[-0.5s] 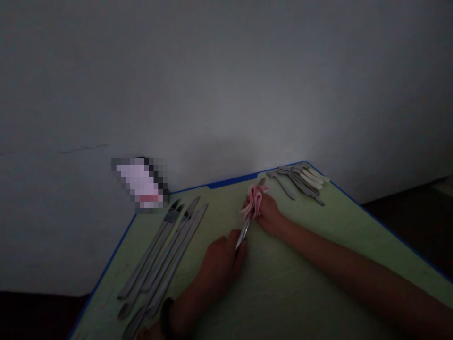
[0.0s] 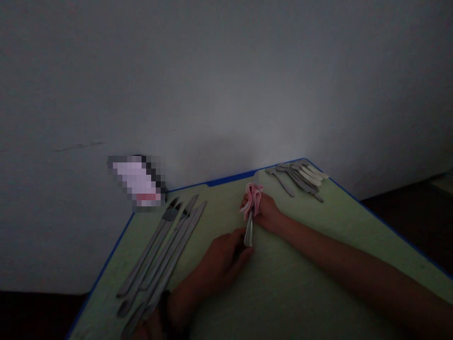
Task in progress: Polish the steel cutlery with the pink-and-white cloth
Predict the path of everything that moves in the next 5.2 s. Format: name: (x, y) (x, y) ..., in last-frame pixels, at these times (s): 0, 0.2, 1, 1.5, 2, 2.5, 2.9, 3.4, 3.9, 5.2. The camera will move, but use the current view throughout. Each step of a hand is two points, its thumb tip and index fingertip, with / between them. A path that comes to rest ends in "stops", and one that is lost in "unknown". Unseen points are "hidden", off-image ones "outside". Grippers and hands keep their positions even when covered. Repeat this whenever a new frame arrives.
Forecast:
steel table knife: (250, 222) (245, 212) (239, 197) (242, 214) (236, 215) (248, 213) (240, 210) (245, 226) (243, 223) (244, 230)
pink-and-white cloth: (252, 201) (243, 203) (229, 213) (240, 204) (236, 207) (252, 192) (241, 203) (247, 195) (243, 200) (244, 201)
left hand: (251, 252)/(252, 244) (244, 239)/(248, 244) (237, 224)/(238, 247) (245, 235)/(238, 260) (236, 226)/(241, 238) (246, 245)/(248, 247) (247, 237)/(247, 242) (251, 244)/(247, 258) (242, 230)/(252, 247) (246, 235)/(246, 261)
right hand: (247, 190)/(249, 196) (244, 192)/(243, 199) (231, 208)/(231, 211) (245, 190)/(242, 201) (238, 200)/(243, 207) (258, 178)/(256, 188) (246, 188)/(244, 201) (250, 181)/(250, 190) (247, 185)/(247, 197) (247, 186)/(247, 196)

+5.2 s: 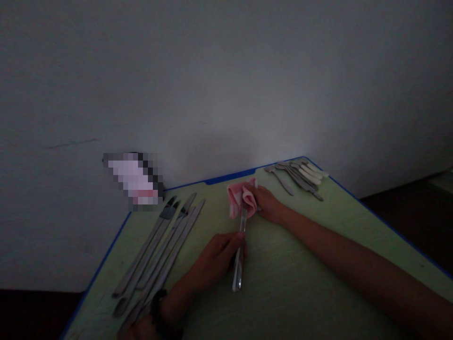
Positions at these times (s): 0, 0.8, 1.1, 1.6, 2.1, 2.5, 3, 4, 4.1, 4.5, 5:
steel table knife: (242, 229) (240, 225) (241, 225) (241, 225) (241, 226) (241, 226) (241, 226) (240, 223) (239, 223) (234, 219) (238, 211)
left hand: (244, 233)/(244, 260) (243, 232)/(243, 254) (243, 233)/(244, 254) (243, 233)/(244, 254) (243, 234)/(244, 255) (244, 234)/(243, 256) (244, 234)/(243, 256) (243, 233)/(242, 252) (243, 233)/(244, 249) (236, 226)/(240, 237) (236, 221)/(240, 234)

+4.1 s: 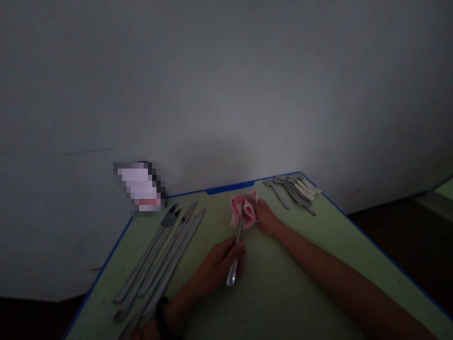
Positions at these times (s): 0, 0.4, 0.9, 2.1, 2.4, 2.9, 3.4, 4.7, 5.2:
steel table knife: (239, 233) (234, 229) (239, 222) stops
left hand: (243, 243)/(242, 258) (236, 237)/(239, 247) (236, 232)/(239, 244) (232, 232)/(235, 231) (233, 234)/(236, 233) (234, 235)/(237, 234) stops
right hand: (248, 197)/(245, 207) (245, 195)/(243, 205) (250, 190)/(244, 200) stops

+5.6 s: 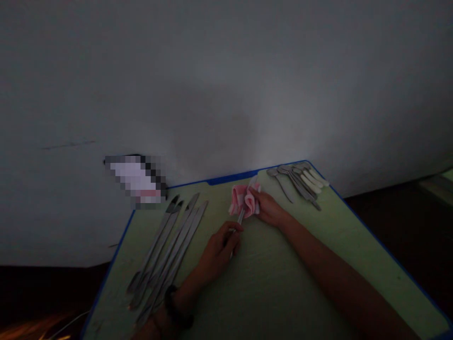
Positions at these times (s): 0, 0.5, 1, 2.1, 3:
steel table knife: (241, 215) (241, 215) (245, 215) (252, 219) (243, 216)
pink-and-white cloth: (244, 200) (241, 202) (253, 193) (262, 190) (253, 190)
left hand: (238, 233)/(242, 232) (238, 233)/(240, 232) (241, 237)/(243, 237) (244, 256)/(248, 257) (236, 236)/(239, 220)
right hand: (249, 188)/(247, 195) (245, 197)/(243, 197) (258, 183)/(256, 185) (263, 180)/(258, 186) (257, 182)/(256, 186)

